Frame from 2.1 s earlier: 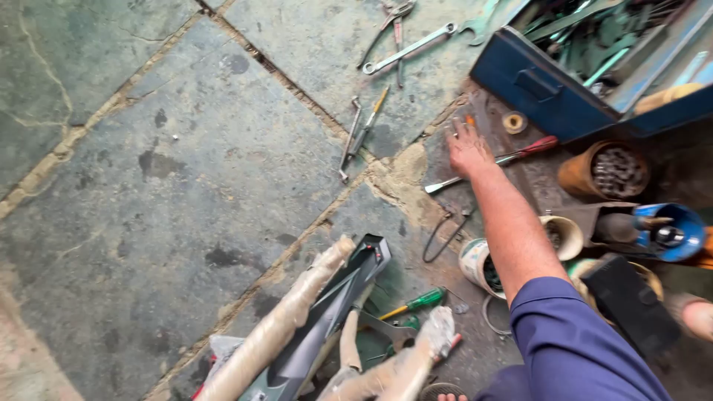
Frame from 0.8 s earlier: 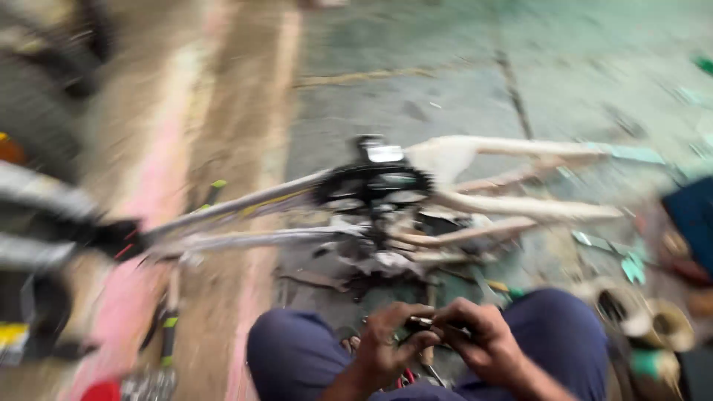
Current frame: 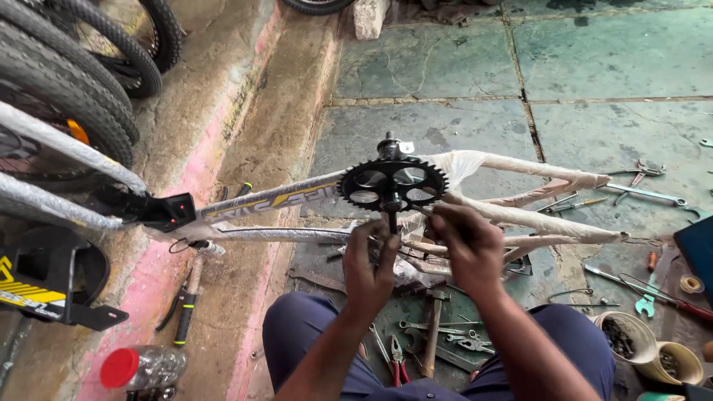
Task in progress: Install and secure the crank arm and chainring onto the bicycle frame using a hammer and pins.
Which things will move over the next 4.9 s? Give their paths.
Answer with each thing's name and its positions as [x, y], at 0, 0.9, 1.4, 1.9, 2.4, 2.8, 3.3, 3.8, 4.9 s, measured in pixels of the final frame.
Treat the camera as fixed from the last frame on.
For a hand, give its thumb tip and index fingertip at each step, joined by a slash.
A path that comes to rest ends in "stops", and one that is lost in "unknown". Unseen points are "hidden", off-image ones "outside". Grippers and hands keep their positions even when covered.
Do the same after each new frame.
black crank arm with chainring: [391, 192] [381, 194] [379, 200] [389, 195] [394, 205] [397, 197] [363, 187] [400, 169] [373, 167]
small metal cotter pin: [424, 212] [411, 212] [405, 213] hidden hidden hidden [395, 195] [400, 191] hidden
left hand: [393, 236]/[382, 225] [383, 217]/[377, 211] [359, 240]/[356, 236] [297, 226]/[303, 222] [318, 243]/[318, 235] [305, 241]/[309, 227] [290, 186]/[297, 173] [380, 151]/[390, 130] [320, 164]/[297, 140]
right hand: [437, 223]/[435, 211] [407, 232]/[425, 203] [414, 223]/[414, 210] [395, 231]/[391, 219] [398, 231]/[401, 227] [396, 255]/[396, 242] [408, 202]/[410, 192] [397, 226]/[414, 190] [390, 254]/[401, 229]

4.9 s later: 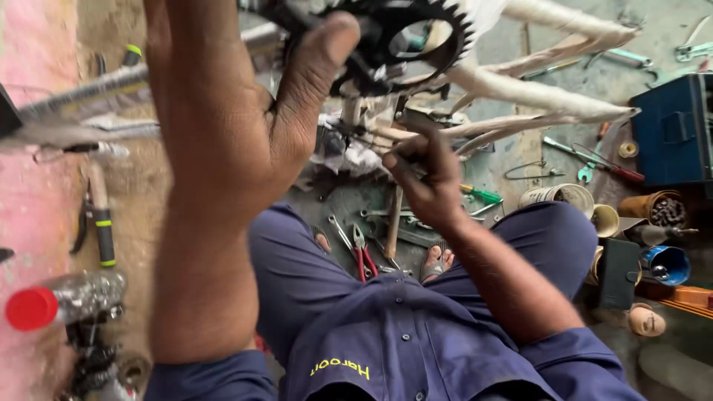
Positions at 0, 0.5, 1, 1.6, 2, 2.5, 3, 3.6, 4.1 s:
black crank arm with chainring: [377, 45] [336, 64] [397, 57] [351, 78] [346, 77] [352, 79] [354, 71] [358, 54] [355, 57]
wooden-handled hammer: [393, 221] [394, 228] [397, 213] [500, 150] [678, 177] [680, 183] [388, 181] [338, 155] [353, 204]
left hand: [302, 44]/outside [318, 55]/outside [349, 31]/outside [319, 43]/outside [315, 48]/outside [322, 48]/outside [306, 63]/outside [340, 55]/[317, 49] [340, 62]/[320, 44]
right hand: [381, 169]/[396, 135] [380, 232]/[390, 219] [384, 223]/[388, 200] [488, 177]/[466, 139] [675, 203]/[658, 155] [601, 181]/[569, 165] [394, 215]/[387, 200] [330, 188]/[326, 164] [363, 216]/[364, 207]

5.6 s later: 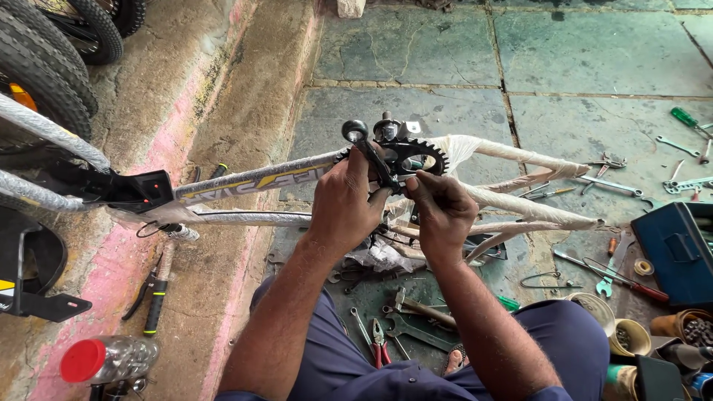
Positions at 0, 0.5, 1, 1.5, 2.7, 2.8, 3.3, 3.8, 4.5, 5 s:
black crank arm with chainring: [392, 164] [398, 163] [380, 168] [396, 163] [390, 170] [390, 172] [385, 175] [385, 174] [380, 176] [377, 178]
wooden-handled hammer: [429, 312] [429, 312] [415, 319] [391, 304] [582, 218] [633, 239] [620, 230] [441, 243] [407, 243] [393, 238]
left hand: [389, 190]/[374, 148] [390, 172]/[373, 147] [348, 150]/[336, 135] [361, 143]/[351, 129] [357, 141]/[346, 128] [355, 141]/[343, 131] [350, 145]/[338, 132] [356, 145]/[346, 123] stops
right hand: [414, 186]/[418, 178] [399, 219]/[420, 174] [409, 324]/[408, 308] [386, 313]/[395, 302] [587, 238]/[575, 216] [659, 242]/[641, 219] [669, 233]/[656, 201] [430, 248]/[434, 235] [397, 234]/[410, 222] [395, 240]/[401, 229]

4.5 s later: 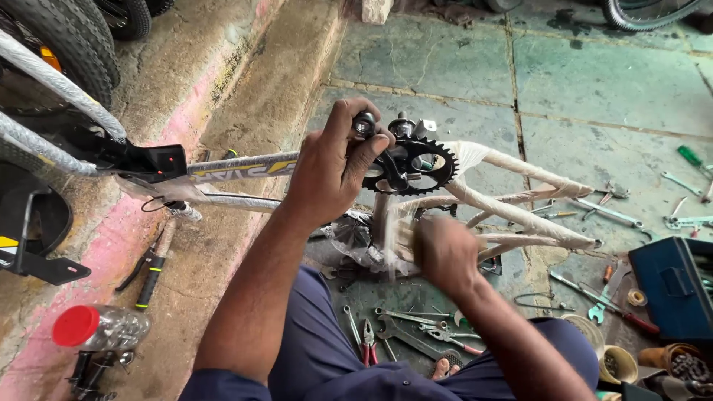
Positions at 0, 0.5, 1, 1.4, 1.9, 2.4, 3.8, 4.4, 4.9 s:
black crank arm with chainring: [402, 167] [400, 169] [403, 159] [403, 164] [401, 162] [396, 158] [391, 153] [386, 163] [381, 165]
wooden-handled hammer: [417, 239] [402, 234] [405, 256] [413, 247] [398, 228] hidden [499, 203] [549, 203] [553, 206]
left hand: [385, 132]/[373, 112] [381, 132]/[369, 111] [383, 131]/[369, 108] [382, 131]/[369, 109] [384, 120]/[374, 109] [274, 98]/[306, 136] [292, 95]/[315, 128] [381, 211]/[395, 223] [353, 209]/[362, 216]
right hand: [406, 230]/[420, 220] [403, 237]/[410, 226] [404, 241]/[413, 226] [411, 228]/[418, 215] [396, 241]/[407, 237] [525, 305]/[524, 292] [469, 231]/[463, 233] [520, 205]/[528, 212] [524, 209]/[531, 214]

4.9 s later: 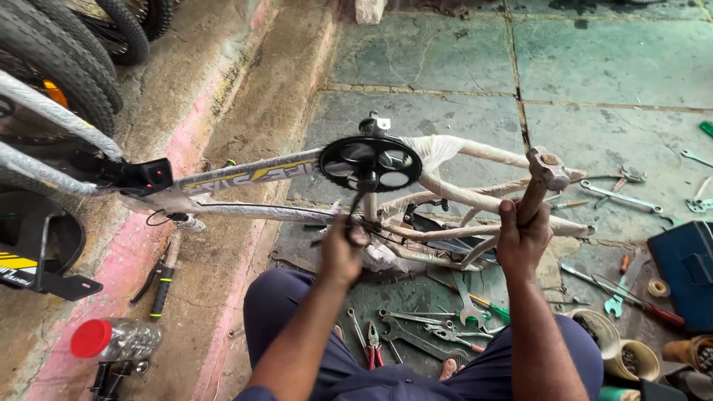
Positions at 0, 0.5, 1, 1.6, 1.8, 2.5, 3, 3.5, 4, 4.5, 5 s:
wooden-handled hammer: [534, 198] [536, 199] [540, 199] [523, 201] [532, 195] [552, 247] [601, 285] [525, 380] [528, 373] [528, 373] hidden
left hand: [339, 213]/[348, 220] [301, 133]/[304, 133] [360, 124]/[354, 122] [412, 253]/[412, 234] [213, 236]/[241, 185] [388, 251]/[383, 236] [395, 319]/[400, 292] [383, 316]/[389, 290] [543, 221]/[555, 198] [571, 200]/[579, 152] [577, 221]/[572, 172]
right hand: [506, 203]/[515, 207] [508, 202]/[518, 209] [511, 203]/[522, 209] [503, 207]/[514, 209] [512, 205]/[526, 205] [562, 236]/[575, 234] [598, 277]/[581, 276] outside/[498, 392] outside [564, 363]/[583, 366] outside

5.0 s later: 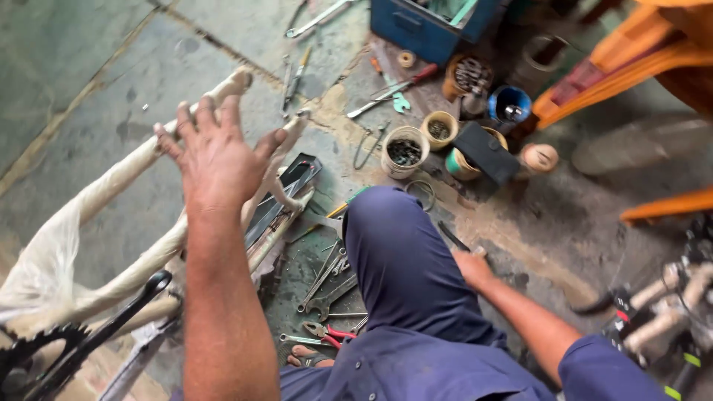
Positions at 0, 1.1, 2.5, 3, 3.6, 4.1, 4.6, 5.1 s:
right hand: [444, 265]/[448, 260] [385, 17]/[401, 22] [369, 56]/[386, 73] [374, 66]/[389, 83] [373, 59]/[388, 76] [386, 65]/[391, 72] [389, 60]/[393, 66] [380, 47]/[391, 47]

